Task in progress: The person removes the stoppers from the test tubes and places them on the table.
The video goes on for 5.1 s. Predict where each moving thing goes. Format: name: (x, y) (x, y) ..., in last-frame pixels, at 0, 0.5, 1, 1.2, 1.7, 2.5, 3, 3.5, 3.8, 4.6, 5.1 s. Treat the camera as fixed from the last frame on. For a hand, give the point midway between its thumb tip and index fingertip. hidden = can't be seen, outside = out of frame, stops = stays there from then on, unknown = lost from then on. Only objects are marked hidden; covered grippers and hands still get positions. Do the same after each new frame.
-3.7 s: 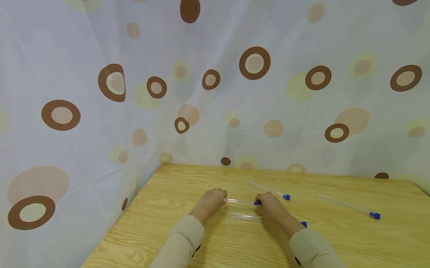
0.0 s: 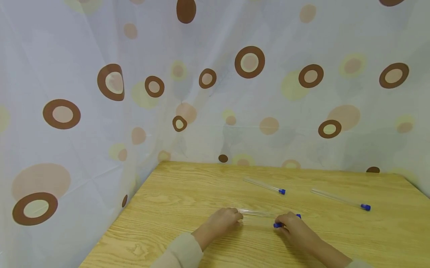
clear test tube: (255, 222) (255, 224) (257, 227) (258, 227) (259, 228) stops
blue stopper: (278, 225) (280, 227) (282, 229) (282, 230) (284, 230) (286, 231) (286, 232) (287, 230) (286, 230) (286, 233) (286, 236)
left hand: (245, 219) (245, 222) (247, 224) stops
right hand: (278, 226) (278, 228) (281, 230) (280, 231) (282, 229) (284, 232) (285, 234) (285, 232) (285, 233) (283, 233) (284, 236)

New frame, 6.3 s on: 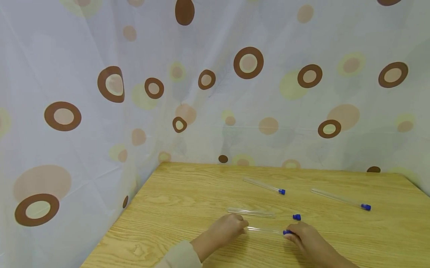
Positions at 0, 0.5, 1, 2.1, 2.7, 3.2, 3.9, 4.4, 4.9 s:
blue stopper: (288, 232) (288, 232) (287, 235) (288, 233) (289, 233) (290, 232) (291, 235) (292, 235) (299, 234)
right hand: (286, 233) (287, 234) (287, 237) (287, 234) (287, 234) (289, 232) (290, 235) (290, 235) (297, 234)

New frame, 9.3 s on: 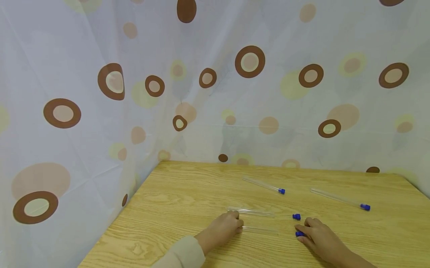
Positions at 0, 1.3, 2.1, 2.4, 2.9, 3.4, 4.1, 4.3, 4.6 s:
left hand: (245, 226) (247, 223) (246, 210) (246, 207) (247, 203) (247, 200) (247, 197) stops
right hand: (298, 229) (298, 231) (296, 218) (293, 214) (290, 207) (291, 201) (288, 194) (286, 192) (282, 189)

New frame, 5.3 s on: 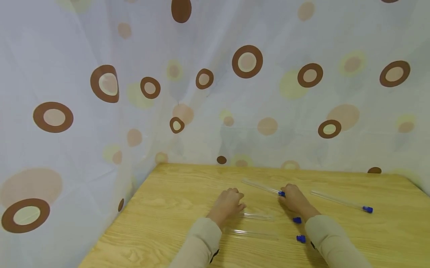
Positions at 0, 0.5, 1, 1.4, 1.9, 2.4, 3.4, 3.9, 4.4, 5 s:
clear test tube: (261, 186) (261, 186) (260, 188) (260, 189) (261, 192) (261, 194) (254, 198) stops
blue stopper: (282, 194) (281, 195) (279, 195) (279, 196) (281, 197) (281, 198) (274, 199) stops
right hand: (281, 192) (282, 197) (283, 197) (282, 198) (282, 198) (282, 199) (276, 200) stops

